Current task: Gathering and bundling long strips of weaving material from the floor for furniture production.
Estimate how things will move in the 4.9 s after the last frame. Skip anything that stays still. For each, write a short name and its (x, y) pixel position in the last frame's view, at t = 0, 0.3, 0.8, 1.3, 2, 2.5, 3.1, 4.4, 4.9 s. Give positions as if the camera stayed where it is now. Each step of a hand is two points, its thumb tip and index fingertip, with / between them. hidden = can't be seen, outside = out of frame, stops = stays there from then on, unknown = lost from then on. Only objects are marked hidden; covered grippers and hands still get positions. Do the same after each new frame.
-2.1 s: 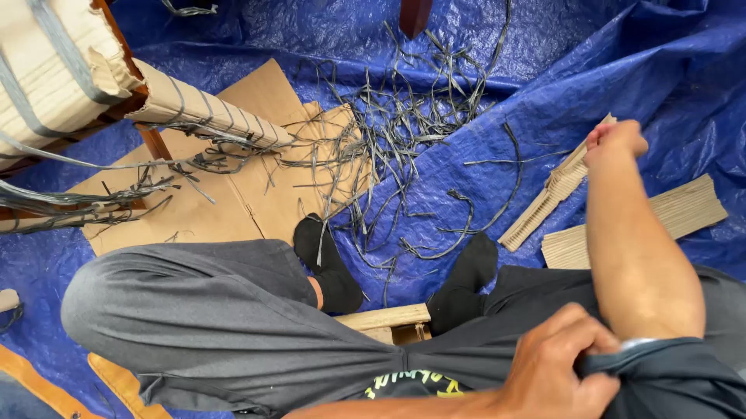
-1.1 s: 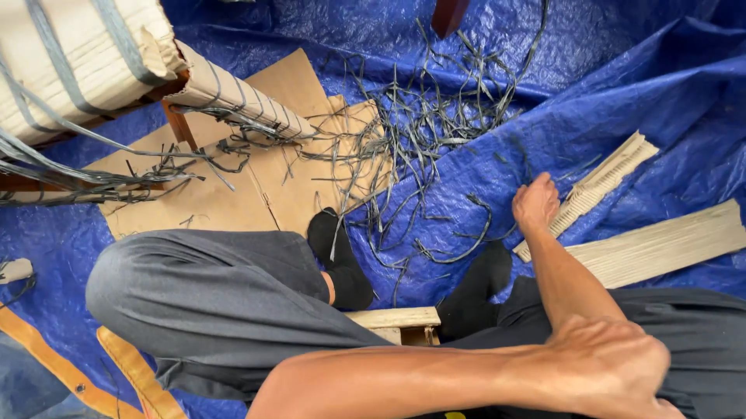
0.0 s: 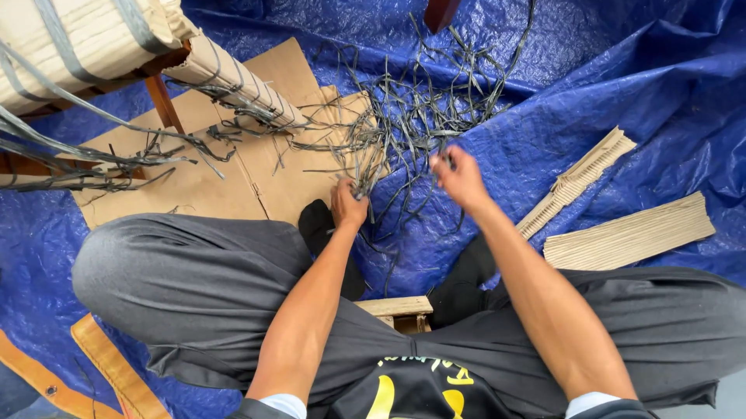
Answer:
bundle of grey plastic strips: (443, 163) (456, 147) (459, 143) (452, 140) (462, 95) (456, 78) (489, 83) (510, 38) (560, 56)
left hand: (366, 197)/(349, 182) (369, 173)/(346, 160) (390, 242)/(389, 243) (395, 154)/(387, 158) (430, 100)/(430, 110) (430, 77)/(430, 86) (472, 115)/(460, 113) (459, 34)/(468, 28) (397, 139)/(396, 138)
right hand: (431, 160)/(434, 165) (443, 145)/(440, 151) (448, 145)/(443, 152) (442, 136)/(437, 145) (452, 105)/(440, 130) (456, 97)/(441, 111) (477, 54)/(455, 69) (466, 51)/(455, 53) (521, 49)/(504, 61)

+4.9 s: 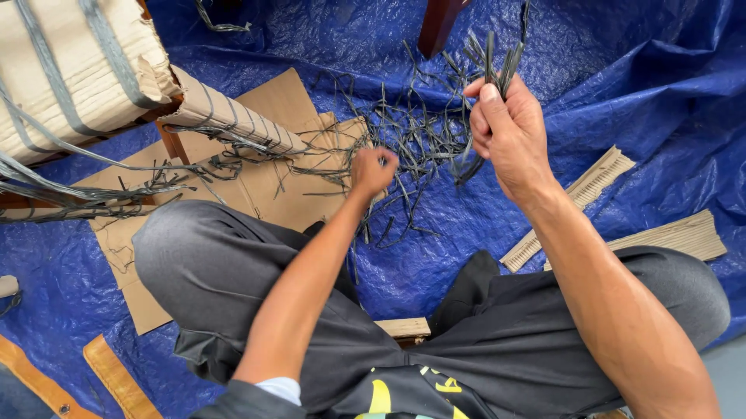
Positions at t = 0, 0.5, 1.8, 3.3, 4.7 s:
bundle of grey plastic strips: (490, 105) (492, 105) (515, 97) (601, 66) (504, 75)
left hand: (395, 158)/(394, 158) (390, 132)/(390, 127) (390, 98)/(392, 78) (366, 87)/(380, 87) (427, 115)/(435, 128)
right hand: (486, 83)/(472, 94) (485, 74)/(496, 101) (534, 62)/(516, 71) (681, 26)/(650, 28) (461, 58)/(479, 45)

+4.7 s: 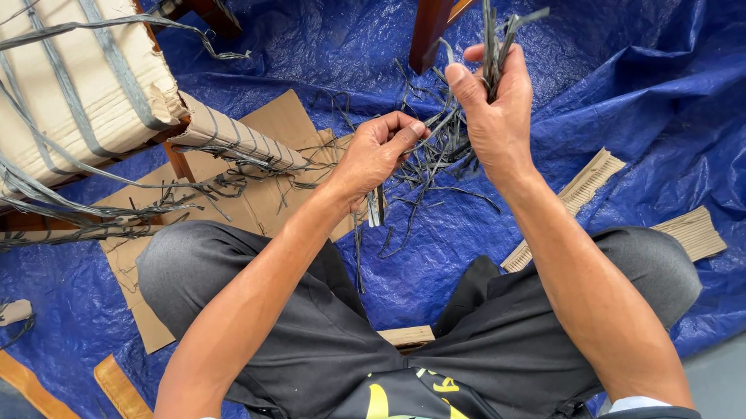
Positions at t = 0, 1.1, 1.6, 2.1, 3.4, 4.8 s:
bundle of grey plastic strips: (490, 84) (535, 79) (528, 76) (439, 109) (487, 108) (539, 97)
left hand: (420, 125)/(429, 136) (422, 135)/(419, 146) (338, 74)/(369, 98) (378, 82)/(391, 107) (453, 159)/(444, 156) (377, 67)/(374, 57)
right hand: (449, 70)/(465, 58) (567, 28)/(540, 68) (562, 36)/(530, 64) (426, 87)/(415, 90) (511, 43)/(492, 63) (559, 37)/(553, 79)

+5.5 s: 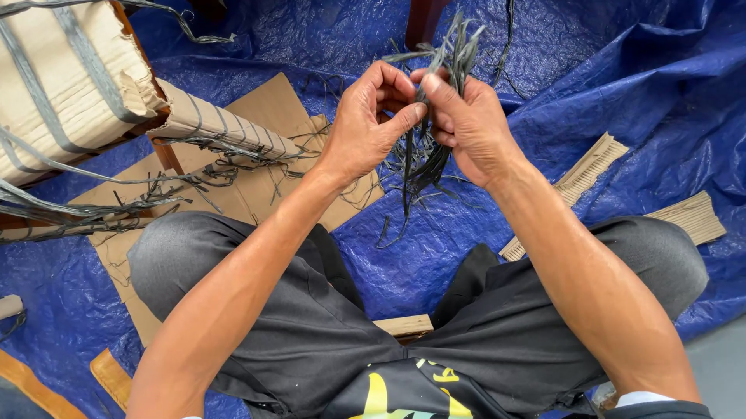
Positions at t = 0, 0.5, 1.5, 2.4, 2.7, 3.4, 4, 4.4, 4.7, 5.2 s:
bundle of grey plastic strips: (443, 111) (451, 104) (470, 100) (414, 105) (555, 94) (699, 122) (629, 115) (557, 112) (581, 106) (630, 111)
left hand: (423, 109)/(407, 95) (425, 109)/(423, 90) (424, 110)/(424, 113) (393, 72)/(435, 59) (520, 301)/(591, 274) (439, 220)/(448, 207) (432, 130)/(439, 112) (461, 155)/(476, 132) (462, 166)/(477, 151) (437, 183)/(441, 179)
right hand: (434, 75)/(430, 88) (445, 69)/(442, 93) (480, 54)/(446, 62) (395, 124)/(406, 125) (544, 50)/(534, 86) outside/(704, 100) (661, 56)/(628, 91) (579, 68)/(548, 75) (616, 58)/(582, 69) (740, 54)/(656, 91)

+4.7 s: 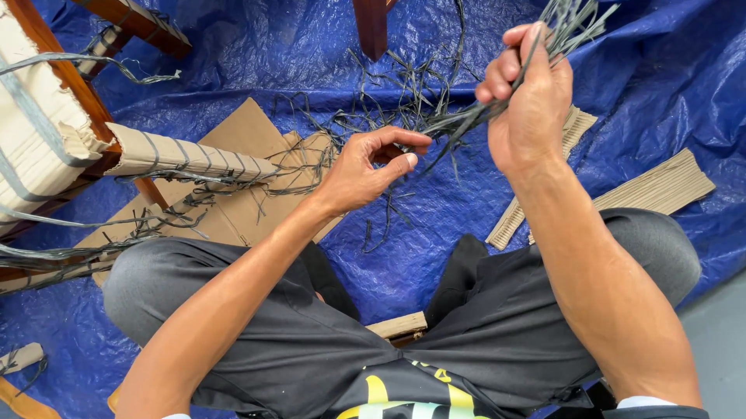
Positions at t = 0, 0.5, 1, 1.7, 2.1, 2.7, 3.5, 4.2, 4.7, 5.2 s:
bundle of grey plastic strips: (519, 81) (562, 80) (571, 72) (482, 94) (442, 120) (520, 86) (560, 81) (467, 113) (525, 85) (515, 88)
left hand: (414, 161)/(427, 142) (408, 178)/(412, 173) (395, 239)/(390, 221) (378, 149)/(382, 151) (401, 182)/(401, 176) (404, 161)/(411, 157) (371, 192)/(368, 173) (386, 141)/(394, 101) (385, 192)/(400, 165) (310, 229)/(314, 224)
right hand: (543, 27)/(513, 43) (659, 3)/(584, 55) (597, 33)/(596, 27) (463, 60)/(448, 76) (426, 91)/(403, 110) (544, 19)/(518, 52) (587, 21)/(551, 60) (483, 61)/(469, 90) (564, 25)/(529, 35) (560, 13)/(532, 43)

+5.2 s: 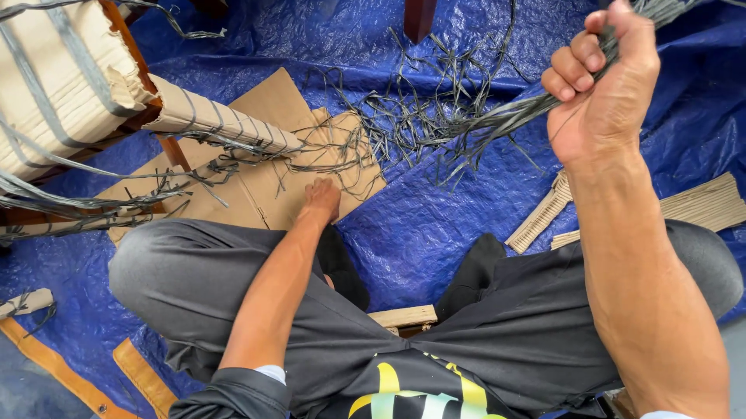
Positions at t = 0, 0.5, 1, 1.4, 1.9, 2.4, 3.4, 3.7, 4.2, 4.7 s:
bundle of grey plastic strips: (571, 79) (533, 83) (491, 85) (461, 98) (477, 107) (495, 101) (507, 96) (519, 88) (531, 86) (476, 106)
left hand: (330, 208)/(335, 204) (354, 189)/(355, 185) (357, 138)/(363, 134) (396, 138)/(400, 135) (404, 88)/(403, 72) (354, 207)/(354, 198) (360, 202)/(349, 180) (389, 153)/(382, 131) (348, 105)/(356, 102) (428, 152)/(424, 144)
right hand: (634, 4)/(598, 34) (535, 41)/(543, 34) (476, 51)/(453, 73) (448, 67)/(426, 86) (465, 67)/(452, 99) (483, 60)/(475, 95) (497, 52)/(488, 87) (505, 39)/(495, 76) (520, 35)/(508, 71) (460, 74)/(447, 95)

